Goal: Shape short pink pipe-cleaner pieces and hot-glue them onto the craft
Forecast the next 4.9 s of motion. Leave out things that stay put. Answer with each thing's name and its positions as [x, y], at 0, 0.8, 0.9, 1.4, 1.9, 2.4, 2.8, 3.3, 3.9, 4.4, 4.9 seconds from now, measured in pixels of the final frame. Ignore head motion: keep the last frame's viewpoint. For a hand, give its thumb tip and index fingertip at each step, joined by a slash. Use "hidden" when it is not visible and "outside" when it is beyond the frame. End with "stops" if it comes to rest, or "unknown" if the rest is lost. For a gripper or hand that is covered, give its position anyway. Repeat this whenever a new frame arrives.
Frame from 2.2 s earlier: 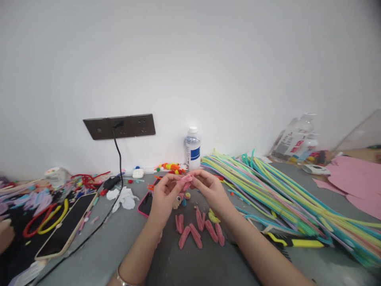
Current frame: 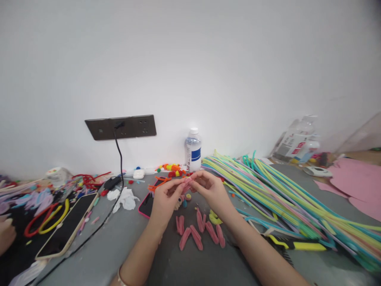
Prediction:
pink pipe-cleaner bundle: [186, 184] [186, 183] [186, 183] [188, 182] [189, 182] [185, 184] [172, 178] [183, 183] [186, 183] [185, 185] [176, 181]
short folded pink pipe-cleaner piece: [196, 238] [196, 238] [196, 238] [196, 238] [196, 238] [196, 238] [198, 239] [193, 183] hidden hidden hidden
left hand: [186, 184]/[188, 180] [189, 184]/[188, 179] [187, 182]/[186, 178] [189, 184]/[190, 178] [187, 188]/[191, 179] [183, 187]/[189, 183] [174, 179]/[176, 176] [186, 184]/[190, 184] [185, 187]/[189, 182] [186, 190]/[190, 186] [179, 184]/[181, 185]
right hand: [188, 181]/[192, 181] [189, 180]/[190, 178] [188, 181]/[191, 177] [185, 184]/[190, 178] [188, 184]/[191, 180] [186, 182]/[189, 179] [194, 236]/[203, 237] [189, 181]/[193, 185] [187, 186]/[190, 186] [188, 185]/[192, 186] [190, 185]/[192, 187]

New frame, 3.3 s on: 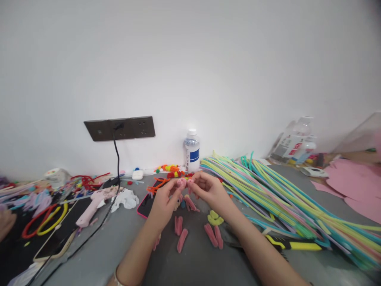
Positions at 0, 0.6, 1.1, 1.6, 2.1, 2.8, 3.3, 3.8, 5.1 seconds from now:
pink pipe-cleaner bundle: [182, 184] [184, 184] [184, 186] [175, 182] [176, 182] [181, 186] [182, 185] [184, 185] [180, 202]
short folded pink pipe-cleaner piece: [190, 203] [190, 203] [190, 203] [190, 203] [195, 188] [187, 187] hidden hidden hidden
left hand: [184, 185]/[189, 185] [183, 188]/[188, 183] [184, 191]/[188, 186] [177, 185]/[180, 185] [177, 185]/[180, 187] [182, 189]/[187, 188] [183, 189]/[187, 180] [183, 190]/[189, 182] [183, 201]/[183, 211]
right hand: [187, 182]/[191, 186] [185, 187]/[188, 186] [186, 186]/[190, 186] [188, 186]/[190, 188] [187, 190]/[189, 190] [182, 188]/[190, 187] [185, 187]/[192, 190] [184, 190]/[184, 181] [178, 198]/[178, 189]

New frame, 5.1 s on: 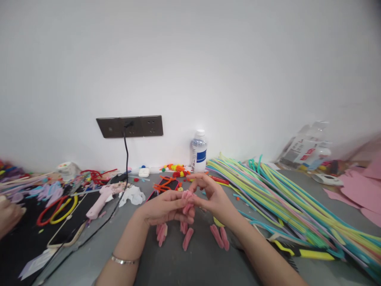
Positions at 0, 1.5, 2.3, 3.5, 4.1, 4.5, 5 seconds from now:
pink pipe-cleaner bundle: [188, 200] [186, 183] [183, 187] [189, 191] [193, 194] [195, 228] [173, 182]
left hand: [191, 200]/[190, 210] [189, 184]/[196, 182] [190, 189]/[190, 188] [189, 195]/[193, 198] [191, 187]/[198, 197] [197, 229]/[212, 250] [182, 183]/[183, 190]
right hand: [186, 196]/[185, 187] [189, 185]/[195, 190] [191, 188]/[189, 190] [186, 194]/[184, 187] [192, 188]/[196, 190] [193, 219]/[194, 216] [189, 196]/[189, 202]

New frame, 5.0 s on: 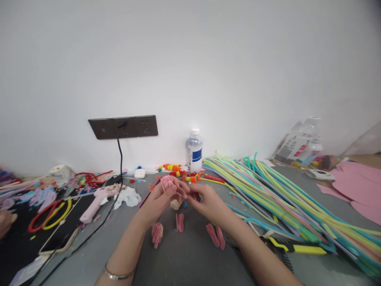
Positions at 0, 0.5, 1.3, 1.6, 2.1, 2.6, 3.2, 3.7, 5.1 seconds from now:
pink pipe-cleaner bundle: [168, 184] [171, 189] [176, 189] [178, 189] [177, 187] [178, 188] [181, 192] [187, 195] [182, 209]
short folded pink pipe-cleaner piece: [180, 222] [177, 231] [181, 187] hidden hidden hidden hidden hidden hidden
left hand: [177, 184]/[178, 190] [180, 188]/[182, 192] [184, 189]/[190, 182] [186, 189]/[192, 180] [186, 189]/[191, 188] [187, 190]/[191, 185] [187, 193]/[192, 193] [193, 198]/[193, 196] [185, 192]/[186, 206]
right hand: [185, 196]/[184, 203] [176, 243]/[179, 231] [184, 188]/[186, 190] [185, 190]/[186, 193] [188, 189]/[186, 191] [188, 187]/[188, 191] [188, 189]/[187, 184] [185, 191]/[186, 196] [179, 208]/[169, 188]

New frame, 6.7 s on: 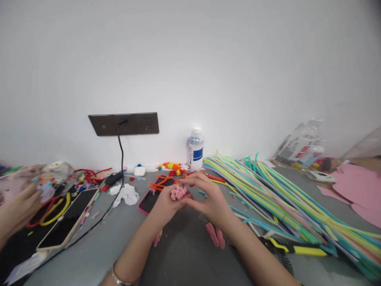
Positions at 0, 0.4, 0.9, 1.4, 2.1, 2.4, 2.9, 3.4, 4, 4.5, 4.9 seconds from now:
pink pipe-cleaner bundle: [179, 193] [180, 195] [184, 196] [188, 188] [185, 186] [186, 192] [191, 191] [185, 207] [156, 180] [171, 192] [174, 198]
small pipe-cleaner doll head with pink hat: hidden hidden hidden hidden hidden hidden hidden [176, 195] [175, 196] [188, 184] [182, 196]
left hand: [195, 197]/[188, 200] [188, 196]/[185, 199] [189, 199]/[187, 198] [193, 189]/[187, 178] [182, 177]/[177, 181] [184, 181]/[179, 184] [188, 185]/[185, 191] [201, 218]/[200, 221] [171, 177]/[169, 185] [170, 193]/[173, 194] [174, 198]/[175, 200]
right hand: [180, 198]/[178, 184] [177, 201]/[174, 186] [181, 195]/[181, 199] [189, 184]/[193, 184] [182, 192]/[184, 178] [181, 196]/[182, 187] [188, 186]/[189, 186] [184, 205]/[180, 204] [177, 199]/[175, 190] [193, 187]/[189, 180] [189, 196]/[179, 193]

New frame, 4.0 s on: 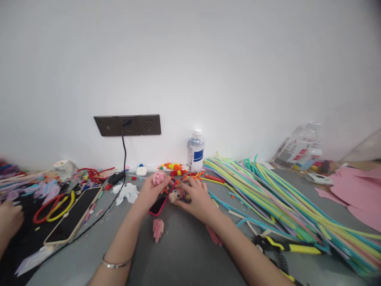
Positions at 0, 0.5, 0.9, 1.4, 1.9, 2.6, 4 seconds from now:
pink pipe-cleaner bundle: [158, 179] [172, 191] [175, 197] [176, 197] [168, 185] [174, 189] [169, 183]
short folded pink pipe-cleaner piece: [213, 235] [213, 235] [213, 235] [213, 235] [213, 235] [192, 192] hidden
small pipe-cleaner doll head with pink hat: [176, 195] [189, 183] [183, 194] [184, 193] [186, 189] stops
left hand: [172, 176]/[170, 184] [172, 192]/[174, 193] [175, 197]/[176, 199] [175, 199]/[175, 205] [181, 185]/[178, 189] [190, 192]/[186, 196] [181, 179]/[181, 189]
right hand: [178, 198]/[176, 189] [194, 186]/[190, 179] [190, 195]/[180, 192] [191, 192]/[183, 188] [194, 193]/[189, 183] [191, 201]/[197, 206] [201, 196]/[214, 209]

